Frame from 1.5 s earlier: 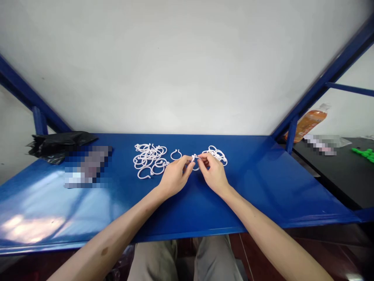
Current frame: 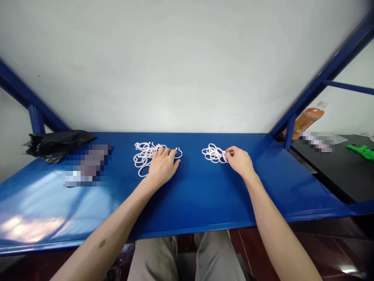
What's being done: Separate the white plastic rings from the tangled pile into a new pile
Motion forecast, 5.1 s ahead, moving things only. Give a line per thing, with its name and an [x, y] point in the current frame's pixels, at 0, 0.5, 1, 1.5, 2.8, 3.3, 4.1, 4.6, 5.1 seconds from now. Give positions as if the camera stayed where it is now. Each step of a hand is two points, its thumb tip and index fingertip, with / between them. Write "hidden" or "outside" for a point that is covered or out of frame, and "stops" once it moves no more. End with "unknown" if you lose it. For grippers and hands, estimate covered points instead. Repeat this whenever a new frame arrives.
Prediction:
white plastic ring: [177, 154] [181, 154] [193, 158] [196, 157] [226, 147] [226, 152] hidden hidden hidden
white plastic ring: hidden hidden hidden hidden hidden [169, 159] [178, 154] [189, 163] [190, 167]
left hand: [178, 159]/[176, 153] [181, 158]/[178, 150] [195, 163]/[195, 149] [193, 160]/[194, 148] [174, 162]/[175, 151] [168, 160]/[172, 157] [181, 154]/[183, 148] [190, 157]/[188, 158] [191, 162]/[191, 164]
right hand: [228, 154]/[226, 153] [231, 147]/[229, 145] [199, 158]/[198, 157] [200, 157]/[201, 158] [229, 144]/[226, 143] [228, 147]/[222, 146] [215, 149]/[212, 144] [194, 163]/[192, 163] [194, 167]/[190, 168]

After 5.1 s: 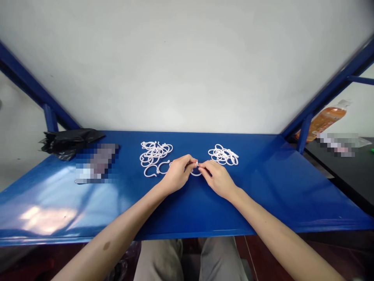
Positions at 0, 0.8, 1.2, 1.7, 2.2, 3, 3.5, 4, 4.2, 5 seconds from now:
white plastic ring: [196, 169] [232, 149] [231, 154] hidden hidden hidden hidden hidden hidden hidden
white plastic ring: hidden hidden [173, 151] [185, 158] [192, 158] [200, 162] [199, 164] [201, 163] [225, 149] hidden
white plastic ring: hidden hidden hidden hidden [171, 151] [171, 151] [171, 151] [171, 151] [175, 152] [191, 155]
left hand: [197, 163]/[197, 165] [172, 148]/[171, 151] [179, 150]/[176, 155] [186, 162]/[187, 163] [195, 165]/[193, 166] [193, 162]/[196, 159] [192, 163]/[194, 166] [197, 160]/[195, 159] [182, 155]/[178, 152] [190, 160]/[191, 162]
right hand: [201, 168]/[196, 169] [237, 146]/[236, 147] [233, 148]/[230, 149] [232, 147]/[232, 146] [215, 152]/[213, 152] [204, 160]/[203, 160] [202, 164]/[202, 166] [206, 159]/[203, 159] [227, 147]/[224, 146] [230, 146]/[226, 146]

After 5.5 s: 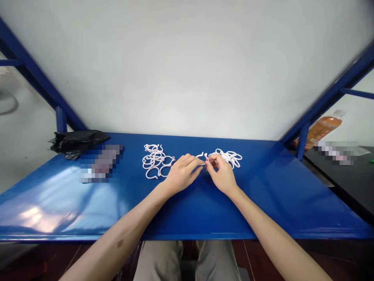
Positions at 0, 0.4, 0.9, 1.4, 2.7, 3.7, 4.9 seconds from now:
white plastic ring: [202, 159] [203, 165] [198, 169] [202, 162] [231, 161] hidden hidden
white plastic ring: [165, 171] [165, 171] [165, 171] [165, 171] [165, 171] hidden [170, 178]
white plastic ring: hidden hidden hidden hidden [180, 157] [196, 168] [223, 160]
left hand: [200, 166]/[203, 165] [202, 167]/[202, 164] [192, 167]/[195, 171] [194, 162]/[194, 157] [180, 159]/[184, 154] [195, 162]/[197, 158] [168, 171]/[174, 167]
right hand: [207, 161]/[207, 162] [206, 163]/[203, 162] [203, 169]/[197, 166] [207, 162]/[204, 161] [232, 160]/[228, 160] [201, 168]/[199, 165] [221, 159]/[218, 159]

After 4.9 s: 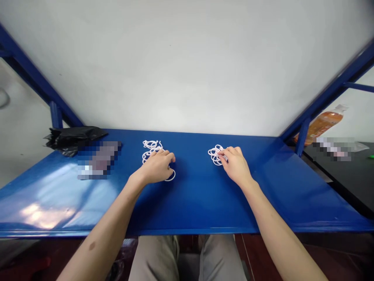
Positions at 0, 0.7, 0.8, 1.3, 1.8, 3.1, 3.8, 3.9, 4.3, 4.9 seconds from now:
white plastic ring: [169, 174] [197, 168] [198, 166] [198, 164] [219, 153] hidden hidden hidden hidden hidden
white plastic ring: hidden hidden hidden hidden hidden [195, 158] [198, 162] [197, 163] [196, 164] [213, 157]
left hand: [167, 167]/[173, 164] [193, 164]/[195, 163] [196, 164]/[197, 160] [194, 162]/[194, 167] [178, 151]/[176, 151] [199, 164]/[193, 169] [193, 159]/[198, 156] [193, 161]/[198, 158] [194, 159]/[199, 160] [181, 154]/[183, 150]
right hand: [220, 155]/[217, 155] [199, 168]/[200, 162] [199, 167]/[198, 163] [200, 165]/[198, 165] [218, 150]/[215, 150] [203, 160]/[202, 159] [203, 161]/[200, 162] [203, 163]/[199, 164] [199, 164]/[199, 163] [212, 153]/[209, 153]

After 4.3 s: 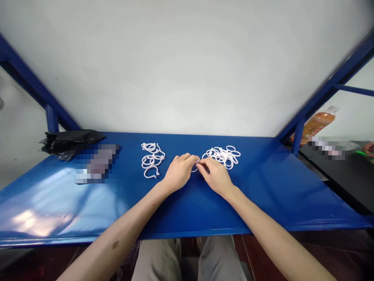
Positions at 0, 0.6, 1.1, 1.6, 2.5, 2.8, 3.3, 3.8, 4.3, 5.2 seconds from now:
white plastic ring: [195, 165] [212, 158] hidden hidden hidden hidden hidden hidden hidden hidden
white plastic ring: hidden hidden hidden [174, 157] [196, 165] [199, 165] [199, 165] [196, 166] [193, 168] [231, 150]
white plastic ring: hidden hidden hidden hidden [190, 168] [189, 166] [179, 169] hidden hidden [180, 169]
white plastic ring: hidden hidden hidden hidden [192, 165] [188, 165] [183, 165] [176, 156] stops
left hand: [193, 161]/[198, 162] [181, 156]/[182, 152] [170, 160]/[173, 158] [174, 155]/[178, 153] [195, 174]/[194, 169] [191, 165]/[195, 166] [178, 159]/[191, 159] [193, 163]/[196, 166] [192, 162]/[198, 161] [180, 158]/[177, 155]
right hand: [198, 165]/[198, 165] [211, 154]/[208, 154] [219, 150]/[217, 148] [209, 156]/[206, 155] [200, 164]/[199, 164] [205, 160]/[202, 162] [202, 162]/[196, 162] [200, 165]/[200, 169] [200, 165]/[198, 160] [228, 146]/[228, 148]

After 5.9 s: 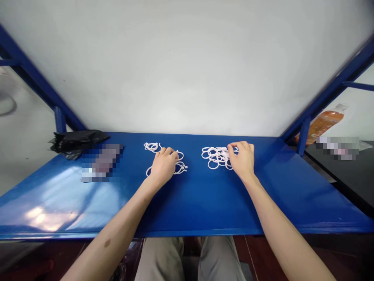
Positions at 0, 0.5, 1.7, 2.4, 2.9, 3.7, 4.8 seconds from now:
white plastic ring: [176, 166] [196, 163] [196, 169] [232, 150] [231, 150] hidden hidden
white plastic ring: [182, 169] hidden hidden [181, 167] [184, 166] [195, 160] [195, 168]
left hand: [176, 157]/[178, 161] [195, 157]/[191, 167] [202, 177]/[200, 167] [177, 162]/[183, 161] [181, 159]/[181, 162] [196, 165]/[194, 156] [200, 174]/[198, 165]
right hand: [230, 146]/[228, 147] [200, 164]/[199, 158] [198, 168]/[202, 171] [236, 147]/[237, 150] [234, 147]/[235, 151] [201, 164]/[198, 161] [199, 166]/[200, 167]

